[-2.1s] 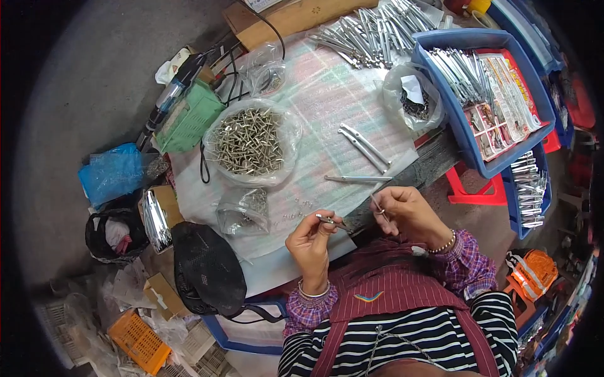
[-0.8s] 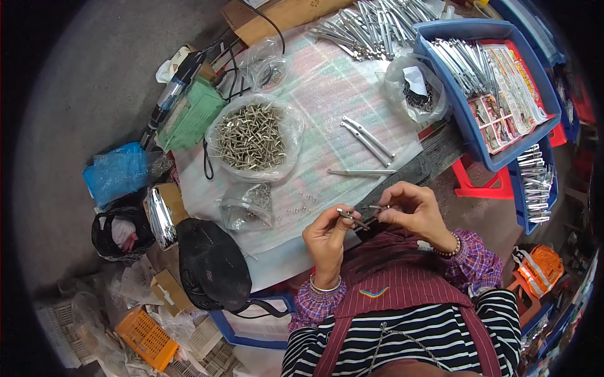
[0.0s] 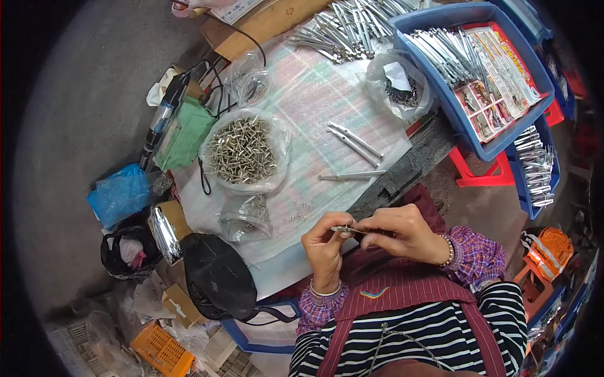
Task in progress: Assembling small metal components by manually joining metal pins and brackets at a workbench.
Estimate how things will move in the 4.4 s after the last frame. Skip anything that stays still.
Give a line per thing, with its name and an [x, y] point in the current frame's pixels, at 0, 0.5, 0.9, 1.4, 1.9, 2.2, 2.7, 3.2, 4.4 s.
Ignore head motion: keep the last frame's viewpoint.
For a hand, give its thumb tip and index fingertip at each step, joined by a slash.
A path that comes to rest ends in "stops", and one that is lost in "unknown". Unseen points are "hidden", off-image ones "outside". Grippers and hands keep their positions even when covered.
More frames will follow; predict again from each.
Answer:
chrome metal bar with pin: [343, 229] [343, 231] [344, 231] [342, 228] [345, 227] [340, 210] [335, 206] [349, 222] [355, 226]
thin flat metal link: [360, 232] [357, 233] [355, 232] [358, 227] [363, 231] [357, 213] [352, 208] [362, 216] [366, 218]
left hand: [351, 229]/[348, 221] [351, 231]/[346, 222] [346, 226]/[343, 222] [348, 228]/[344, 221] [349, 227]/[346, 220] [345, 216]/[341, 205] [343, 213]/[340, 200] [351, 222]/[350, 214] [355, 222]/[354, 218]
right hand: [367, 243]/[363, 227] [367, 245]/[363, 232] [365, 240]/[362, 229] [359, 235]/[356, 220] [364, 232]/[364, 221] [358, 217]/[357, 206] [354, 212]/[354, 204] [355, 227]/[355, 223] [360, 233]/[361, 232]

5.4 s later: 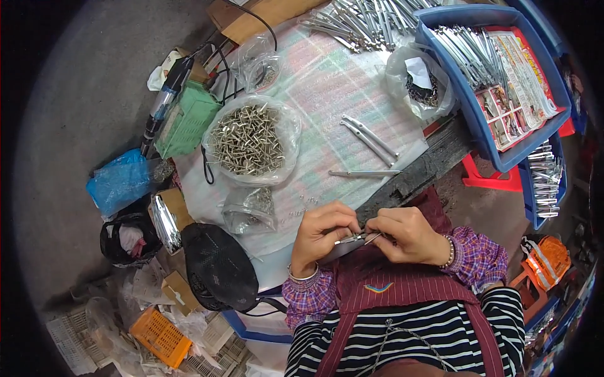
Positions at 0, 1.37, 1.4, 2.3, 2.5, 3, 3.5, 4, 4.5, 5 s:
chrome metal bar with pin: [352, 239] [348, 227] [348, 227] [358, 226] [358, 226] [352, 232] [358, 237] [326, 227] [315, 219] [346, 219]
thin flat metal link: [372, 238] [367, 231] [368, 231] [395, 211] [394, 218] [367, 234] [365, 237] [345, 228] [340, 221] [356, 226]
long chrome metal bar: [363, 173] [363, 173] [363, 173] [363, 173] [363, 173] [363, 173] [363, 173] [361, 174] [364, 184] [384, 207]
left hand: [353, 233]/[356, 227] [353, 227]/[349, 223] [353, 227]/[348, 223] [350, 223]/[350, 217] [353, 223]/[353, 218] [357, 227]/[356, 224] [358, 231]/[356, 227] [322, 225]/[324, 220] [312, 221]/[313, 212] [355, 218]/[345, 211]
right hand: [376, 240]/[373, 230] [369, 232]/[368, 220] [369, 231]/[367, 220] [388, 220]/[382, 209] [385, 229]/[382, 217] [378, 246]/[374, 234] [384, 248]/[377, 236] [362, 191]/[353, 173] [365, 190]/[356, 183] [385, 200]/[374, 199]

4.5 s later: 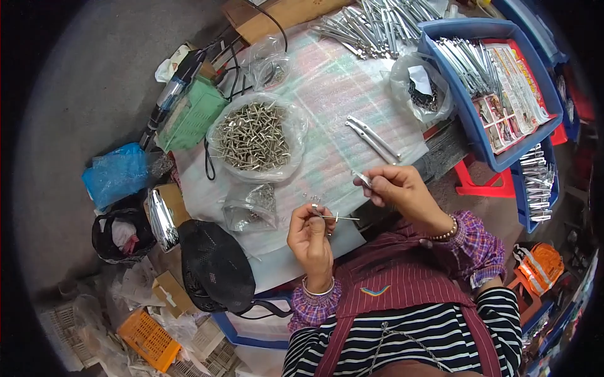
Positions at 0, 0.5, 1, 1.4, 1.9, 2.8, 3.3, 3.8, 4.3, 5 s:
chrome metal bar with pin: [319, 215] [350, 215] [352, 213] [352, 214] [354, 220] [363, 215] [361, 220] [363, 215] stops
thin flat metal link: [343, 218] [359, 223] [374, 228] [375, 229] [375, 229] hidden hidden hidden hidden hidden
long chrome metal bar: [367, 182] [385, 205] [382, 207] [378, 209] [378, 207] [389, 213] [390, 214] [388, 220] stops
left hand: [317, 216]/[317, 208] [359, 214]/[349, 207] [369, 208]/[367, 207] [371, 210]/[370, 209] [368, 210]/[367, 205] [372, 213]/[368, 205] [369, 219]/[365, 210] [370, 209]/[374, 200] [373, 210]/[375, 204] [370, 213]/[370, 207]
right hand: [369, 186]/[360, 180] [387, 198]/[376, 198] [386, 205]/[377, 201] [384, 210]/[380, 204] [383, 210]/[375, 204] [389, 206]/[379, 201] [394, 203]/[381, 200] [391, 207]/[380, 209] [391, 210]/[380, 212] [385, 216]/[375, 209]

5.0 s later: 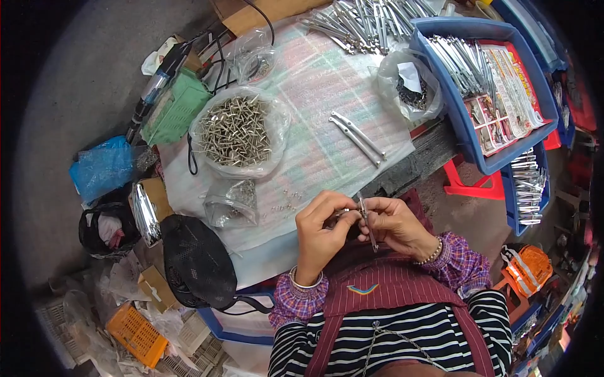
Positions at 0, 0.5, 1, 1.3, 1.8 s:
long chrome metal bar: [368, 221] [373, 213] stops
right hand: [367, 216]/[357, 209] [371, 211]/[364, 207] [384, 207]/[369, 204] [385, 207]/[371, 204] [378, 212]/[370, 202]

